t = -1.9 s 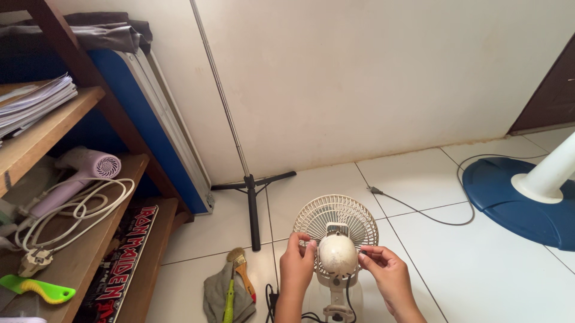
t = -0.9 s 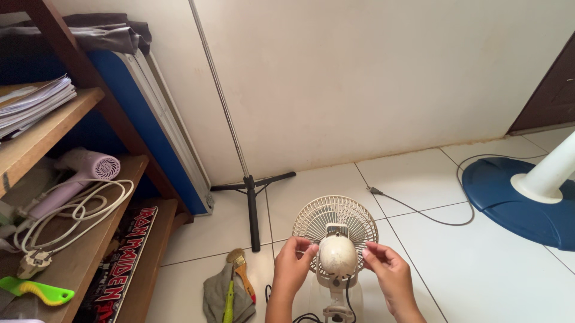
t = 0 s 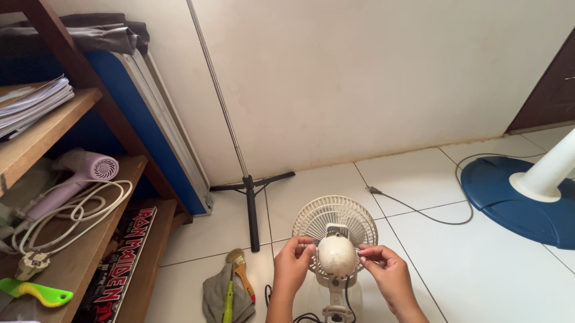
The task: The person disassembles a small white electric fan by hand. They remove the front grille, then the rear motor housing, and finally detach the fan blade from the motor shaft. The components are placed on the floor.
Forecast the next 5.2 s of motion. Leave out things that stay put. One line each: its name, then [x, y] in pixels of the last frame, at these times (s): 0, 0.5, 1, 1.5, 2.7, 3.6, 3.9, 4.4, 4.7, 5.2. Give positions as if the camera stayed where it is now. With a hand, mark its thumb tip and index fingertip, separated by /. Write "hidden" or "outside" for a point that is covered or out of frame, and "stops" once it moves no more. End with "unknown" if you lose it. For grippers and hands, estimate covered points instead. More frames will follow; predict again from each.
small white fan head with grille: [335, 235] [326, 243] [317, 253] [317, 253] [317, 253] [317, 253] [317, 253] [311, 260] [317, 259] [319, 258]
small black knob screw: [359, 253] [358, 252] [360, 252] [381, 243] [361, 272] [449, 299] stops
small black knob screw: [308, 246] hidden hidden hidden [352, 269] [442, 292] stops
left hand: [313, 246]/[311, 242] [313, 241]/[312, 244] [312, 242]/[313, 246] [292, 235]/[294, 239] [349, 264]/[342, 262] [341, 260]/[342, 253] [333, 265]/[336, 255] [334, 269]/[328, 249] [317, 262]/[299, 248] [307, 269]/[310, 274]
right hand: [363, 259]/[362, 254] [360, 258]/[359, 250] [359, 257]/[359, 248] [379, 248]/[379, 239] [355, 269]/[361, 261] [353, 267]/[344, 250] [345, 268]/[337, 253] [343, 271]/[341, 253] [338, 269]/[338, 249] [334, 251]/[340, 238]

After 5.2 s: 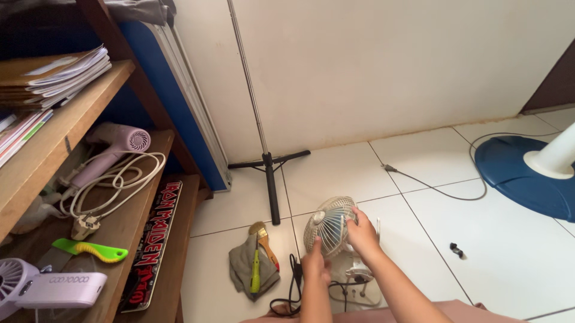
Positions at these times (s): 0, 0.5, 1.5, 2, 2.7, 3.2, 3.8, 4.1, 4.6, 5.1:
small white fan head with grille: [331, 226] [334, 217] [329, 184] [341, 169] [345, 176] [350, 180] [364, 188] [372, 190] [376, 191] [378, 192]
left hand: [319, 236]/[321, 242] [318, 233]/[316, 230] [308, 209]/[301, 194] [312, 194]/[301, 166] [306, 192]/[308, 164] [302, 189]/[315, 169] [319, 194]/[321, 198] [339, 228]/[331, 218] [342, 228]/[338, 222] [343, 227]/[341, 223]
right hand: [347, 216]/[352, 205] [344, 220]/[360, 209] [358, 210]/[357, 199] [370, 213]/[381, 202] [360, 215]/[376, 209] [355, 219]/[376, 204] [365, 224]/[389, 210] [369, 226]/[394, 214] [370, 225]/[396, 215] [372, 224]/[399, 217]

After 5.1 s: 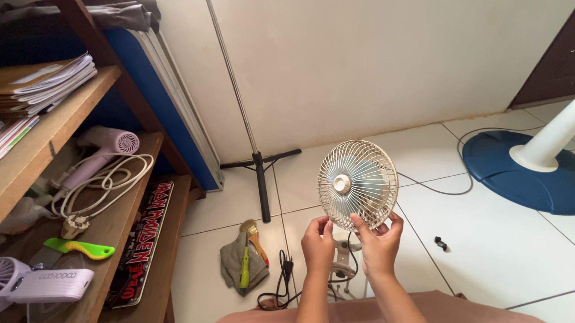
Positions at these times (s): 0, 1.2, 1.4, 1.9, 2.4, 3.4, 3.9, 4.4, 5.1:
left hand: [330, 222]/[328, 218] [325, 200]/[336, 201] [323, 201]/[334, 200] [321, 203]/[332, 201] [320, 203]/[329, 201] [335, 215]/[322, 223] [333, 217]/[328, 215] [333, 219]/[329, 212] [321, 216]/[320, 218]
right hand: [356, 217]/[383, 210] [355, 215]/[378, 202] [359, 211]/[378, 201] [350, 213]/[369, 196] [353, 212]/[369, 202] [363, 196]/[372, 195] [367, 193]/[375, 195] [378, 196]/[380, 195] [374, 199]/[378, 195]

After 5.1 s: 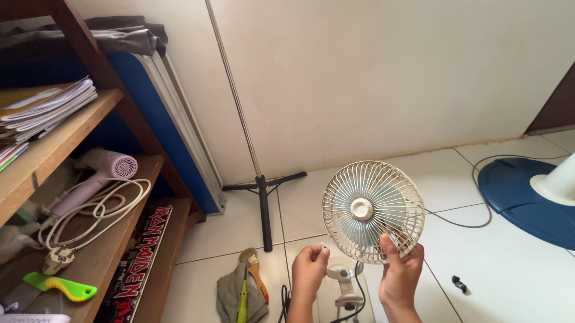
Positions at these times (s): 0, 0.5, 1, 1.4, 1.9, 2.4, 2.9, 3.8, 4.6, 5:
small white fan head with grille: [373, 212] [366, 214] [380, 209] [380, 206] [356, 197] [349, 194] [382, 210] [401, 249] [388, 259] [403, 282]
left hand: [327, 249]/[326, 252] [325, 247]/[323, 249] [331, 246]/[330, 250] [335, 246]/[336, 247] [337, 246]/[339, 247] [337, 245]/[337, 245] [314, 238]/[313, 234] [385, 289]/[375, 255] [379, 296]/[371, 265] [368, 278]/[370, 270]
right hand: [386, 237]/[391, 233] [383, 241]/[391, 234] [401, 238]/[405, 227] [403, 235]/[404, 223] [387, 209]/[385, 199] [382, 202]/[375, 195] [419, 231]/[411, 218] [405, 265]/[428, 271] [388, 276]/[419, 278] [382, 274]/[401, 257]

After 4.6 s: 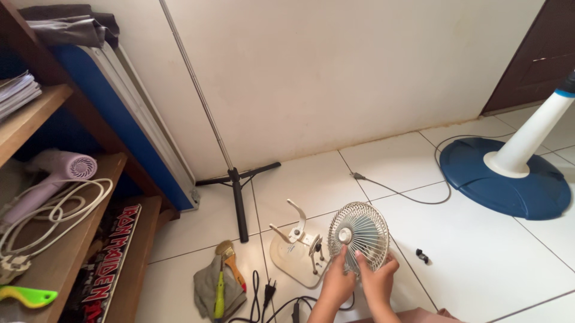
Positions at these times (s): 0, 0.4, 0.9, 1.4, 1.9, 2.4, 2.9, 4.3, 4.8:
small white fan head with grille: [358, 239] [370, 258] [387, 273] stops
white fan base with U-bracket: [299, 251] [299, 251] [292, 268] [294, 254] [296, 251] [295, 253] [298, 252] [293, 254] [293, 254]
left hand: [351, 273]/[343, 245] [339, 257]/[341, 249] [297, 268]/[298, 259] [307, 263]/[306, 250] [302, 255]/[304, 251] [296, 294]/[297, 287] [306, 270]/[295, 249] [314, 255]/[312, 246] [313, 255]/[312, 247]
right hand: [358, 253]/[387, 253] [351, 252]/[367, 234] [314, 250]/[317, 232] [325, 251]/[328, 238] [323, 259]/[325, 247] [327, 262]/[327, 250] [325, 262]/[329, 247] [318, 256]/[323, 257] [318, 254]/[321, 260]

